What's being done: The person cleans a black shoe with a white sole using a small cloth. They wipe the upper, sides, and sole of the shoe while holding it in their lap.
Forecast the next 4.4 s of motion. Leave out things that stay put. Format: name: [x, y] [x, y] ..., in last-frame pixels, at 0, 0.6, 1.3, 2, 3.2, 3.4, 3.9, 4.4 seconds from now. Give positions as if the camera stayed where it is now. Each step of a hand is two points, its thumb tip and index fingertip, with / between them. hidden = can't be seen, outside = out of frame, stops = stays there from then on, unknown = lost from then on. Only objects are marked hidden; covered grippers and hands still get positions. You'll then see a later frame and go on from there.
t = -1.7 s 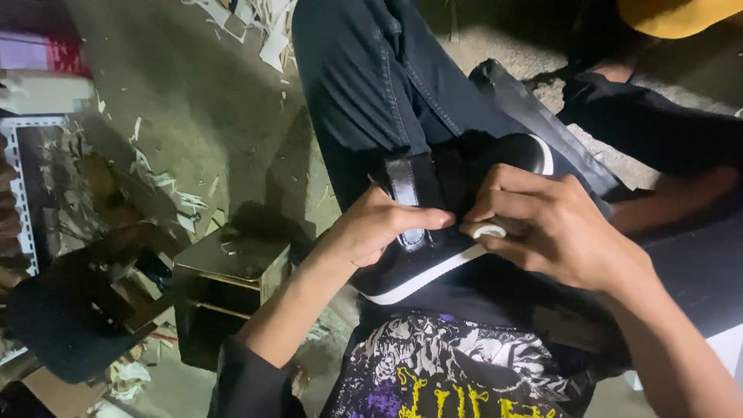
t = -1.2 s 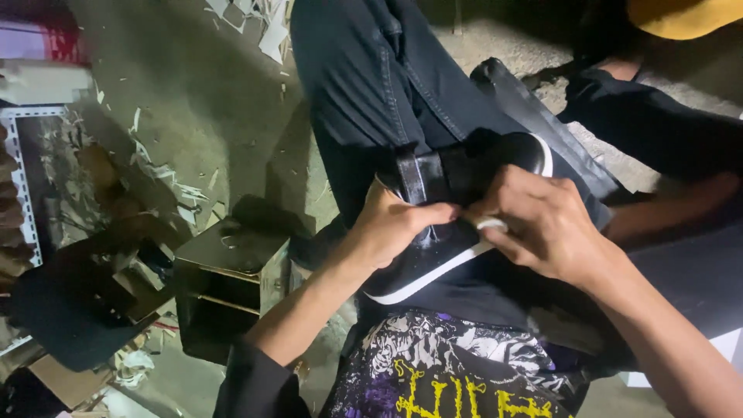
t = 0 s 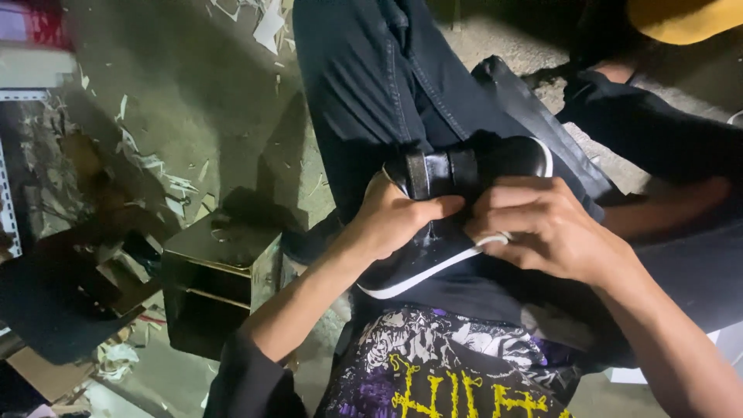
black shoe with white sole: [450, 211] [450, 210] [459, 214] [471, 215] [470, 207] [474, 215] [440, 178] [418, 160]
small folded cream cloth: [493, 238] [497, 225] [503, 239] [520, 262] [658, 264] [633, 262] [497, 251] [464, 198]
left hand: [458, 203]/[451, 205] [459, 202]/[442, 214] [462, 212]/[456, 208] [464, 221]/[462, 212] [432, 254]/[435, 227] [437, 275]/[439, 248] [403, 236]/[415, 213] [429, 184]/[403, 175]
right hand: [474, 244]/[475, 236] [482, 238]/[477, 230] [490, 241]/[491, 232] [507, 264]/[499, 249] [664, 252]/[666, 256] [635, 252]/[637, 261] [478, 239]/[484, 237] [447, 185]/[454, 185]

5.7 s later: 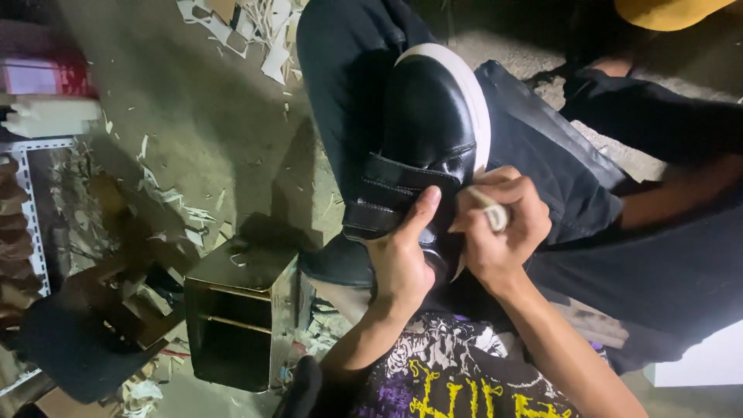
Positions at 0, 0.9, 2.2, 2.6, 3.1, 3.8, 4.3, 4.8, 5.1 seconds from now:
black shoe with white sole: [425, 163] [426, 158] [405, 173] stops
small folded cream cloth: [489, 210] [496, 200] [457, 223] [458, 205] [462, 205] [462, 197] [459, 203] [462, 189] [492, 155]
left hand: [445, 194]/[408, 164] [458, 186]/[416, 173] [420, 220]/[406, 192] [417, 211]/[390, 183] [419, 205]/[386, 182] [415, 198]/[391, 183] [414, 204]/[386, 182] [417, 210]/[403, 183] [420, 228]/[413, 205]
right hand: [462, 191]/[470, 198] [474, 175]/[482, 187] [438, 195]/[448, 212] [435, 192]/[447, 211] [436, 189]/[452, 208] [439, 186]/[454, 200] [435, 193]/[450, 209] [434, 186]/[449, 200] [462, 150]/[478, 167]

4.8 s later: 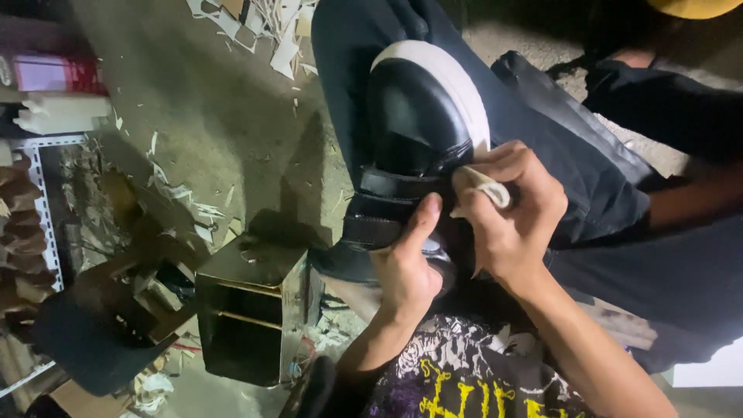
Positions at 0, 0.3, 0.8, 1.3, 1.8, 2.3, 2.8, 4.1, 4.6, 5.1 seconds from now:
black shoe with white sole: [423, 164] [423, 167] [467, 202] [468, 197] [459, 209] [452, 213] [463, 202] [411, 127] [411, 136] [606, 183]
small folded cream cloth: [486, 189] [520, 154] [620, 210] [627, 281] [637, 223] [614, 217] [653, 193] [479, 161] [512, 161] outside
left hand: [436, 211]/[422, 183] [439, 229]/[433, 206] [476, 282]/[461, 265] [466, 278]/[453, 252] [463, 281]/[423, 243] [473, 288]/[464, 275] [444, 274]/[442, 262] [393, 155]/[388, 153] [377, 171]/[378, 150] [604, 116]/[635, 125]
right hand: [458, 186]/[472, 200] [488, 148]/[505, 167] [599, 195]/[615, 212] [589, 263]/[596, 255] [609, 209]/[633, 223] [591, 202]/[606, 207] [634, 177]/[648, 190] [470, 149]/[457, 152] [503, 160]/[490, 150] outside

